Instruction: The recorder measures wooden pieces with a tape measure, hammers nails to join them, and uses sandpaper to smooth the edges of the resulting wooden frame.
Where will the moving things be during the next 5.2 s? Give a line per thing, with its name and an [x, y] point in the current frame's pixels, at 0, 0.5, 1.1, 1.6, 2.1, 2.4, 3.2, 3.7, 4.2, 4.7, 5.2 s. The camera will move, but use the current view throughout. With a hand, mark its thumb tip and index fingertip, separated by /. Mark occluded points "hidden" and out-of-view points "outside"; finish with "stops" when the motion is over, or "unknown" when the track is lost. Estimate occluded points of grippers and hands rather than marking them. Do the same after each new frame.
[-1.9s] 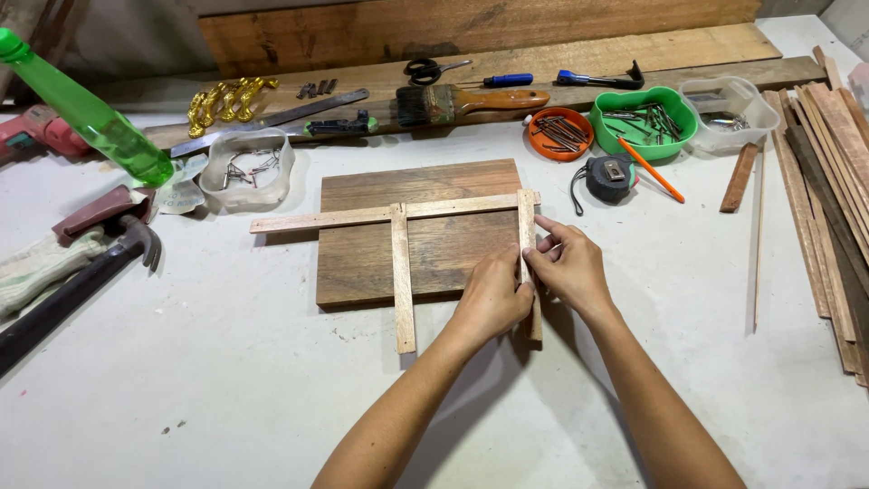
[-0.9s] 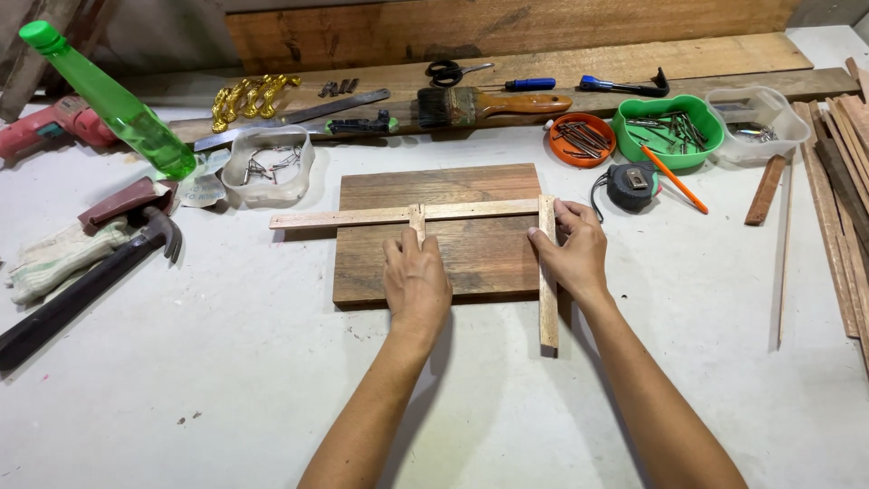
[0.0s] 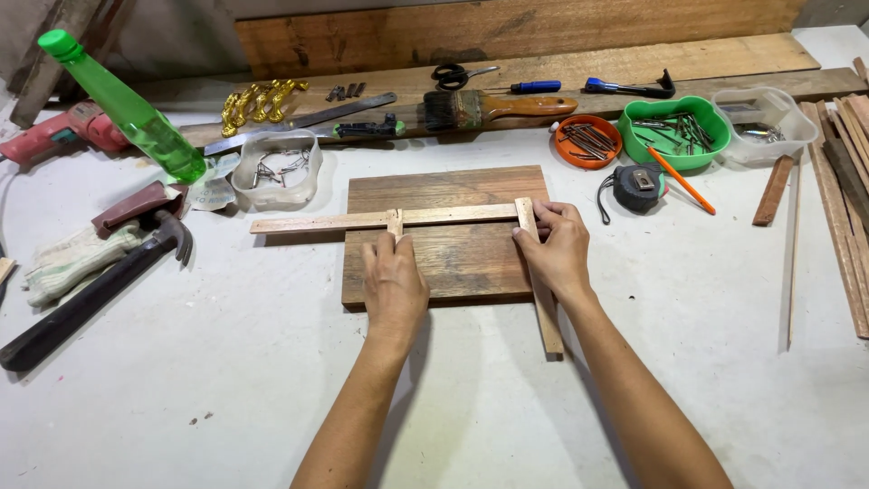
black and green tape measure: [638, 186] [638, 186] [638, 186] [638, 186] [638, 186] [652, 174] [651, 183] [572, 193] [492, 266] [470, 275] [459, 279]
orange pencil: [682, 179] [682, 179] [682, 179] [682, 179] [682, 179] [682, 179] [696, 184] [664, 181] stops
left hand: [404, 265]/[406, 244] [458, 248]/[461, 233] [483, 281]/[481, 262] [499, 294]/[499, 273] [632, 223]/[641, 203] [653, 199]/[657, 179] [652, 205]/[660, 158] [600, 218]/[579, 153] [484, 247]/[506, 245] [482, 264]/[482, 254] [455, 260]/[460, 255]
right hand: [517, 232]/[537, 201] [519, 231]/[539, 200] [496, 277]/[491, 247] [515, 303]/[511, 269] [647, 222]/[652, 194] [663, 197]/[670, 165] [670, 200]/[676, 163] [602, 205]/[603, 159] [532, 271]/[516, 238] [505, 304]/[495, 252] [504, 291]/[490, 262]

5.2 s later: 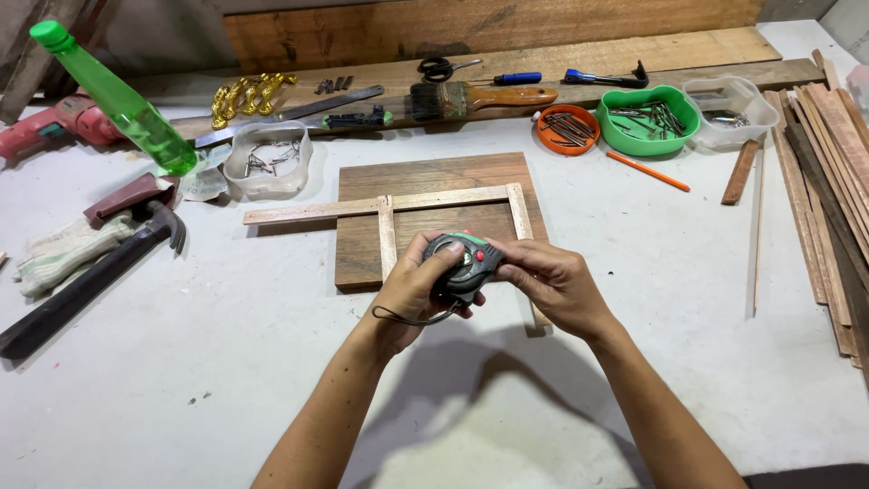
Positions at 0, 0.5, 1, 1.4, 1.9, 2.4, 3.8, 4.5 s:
black and green tape measure: [459, 266] [459, 274] [452, 288] [453, 278] [456, 288] [443, 312] [437, 219] [409, 196]
left hand: [456, 244]/[460, 241] [467, 300]/[449, 244] [463, 304]/[452, 252] [477, 328]/[466, 239] [468, 315]/[468, 266] [447, 327]/[462, 299] [460, 229]/[485, 209] [422, 211]/[455, 200]
right hand: [502, 273]/[488, 247] [507, 279]/[498, 251] [494, 278]/[491, 256] [498, 277]/[496, 260] [499, 283]/[492, 280] [525, 259]/[508, 254] [549, 206]/[540, 192] [539, 199]/[532, 185]

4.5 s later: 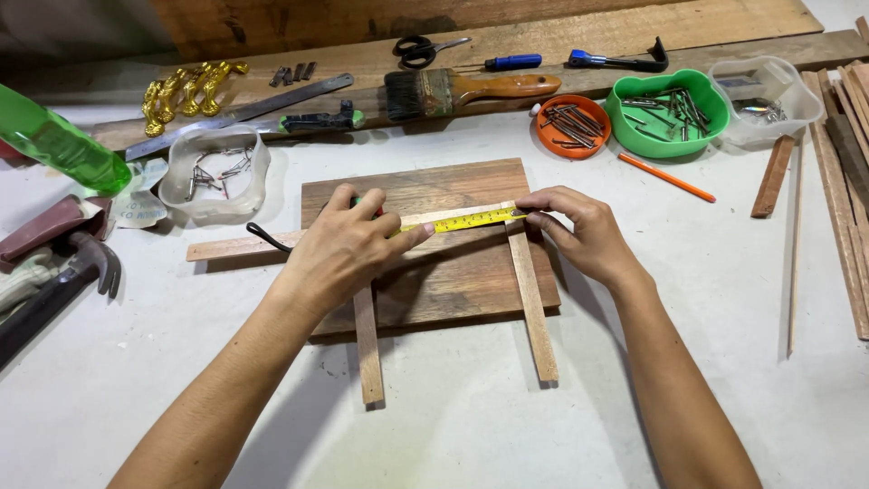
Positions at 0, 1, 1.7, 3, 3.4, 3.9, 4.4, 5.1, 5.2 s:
black and green tape measure: [367, 224] [363, 290] [341, 344] [373, 202] [353, 215] [323, 261] [321, 256] [362, 252] [365, 251]
T-shaped wooden frame: [356, 232] [356, 232] [356, 232] [365, 209] [361, 212] stops
short pale wooden strip: [530, 291] [530, 291] [530, 291] [536, 278] [530, 281] [535, 279] [557, 284] [537, 270] [539, 270]
left hand: [384, 243]/[424, 227] [396, 316]/[421, 287] [391, 362]/[416, 334] [394, 204]/[383, 213] [388, 214]/[365, 216] [381, 256]/[331, 268] [381, 244]/[332, 251] [413, 242]/[374, 246] [416, 241]/[375, 244]
right hand: [529, 221]/[521, 204] [549, 281]/[538, 264] [559, 318]/[542, 296] [453, 204]/[447, 189] [467, 204]/[465, 173] [513, 229]/[530, 181] [533, 237]/[562, 187] [517, 222]/[549, 163] [517, 221]/[548, 162]

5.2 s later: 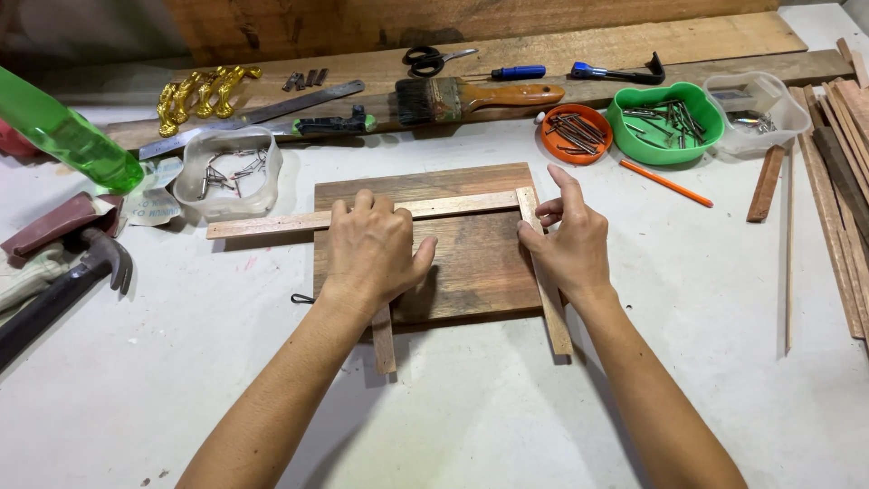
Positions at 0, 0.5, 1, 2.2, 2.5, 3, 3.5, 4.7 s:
black and green tape measure: [377, 250] [383, 251] [444, 271] [463, 309] [457, 314] [471, 342] [462, 331] [412, 333]
left hand: [426, 242]/[387, 244] [432, 242]/[394, 244] [451, 285]/[454, 241] [480, 325]/[463, 275] [466, 337]/[458, 297] [471, 353]/[514, 327] [477, 358]/[512, 340] [421, 358]/[436, 339]
right hand: [522, 224]/[552, 168] [518, 226]/[547, 168] [489, 267]/[483, 245] [480, 296]/[473, 286] [512, 278]/[503, 269] [558, 329]/[555, 320] [585, 340]/[572, 319] [569, 346]/[552, 329]

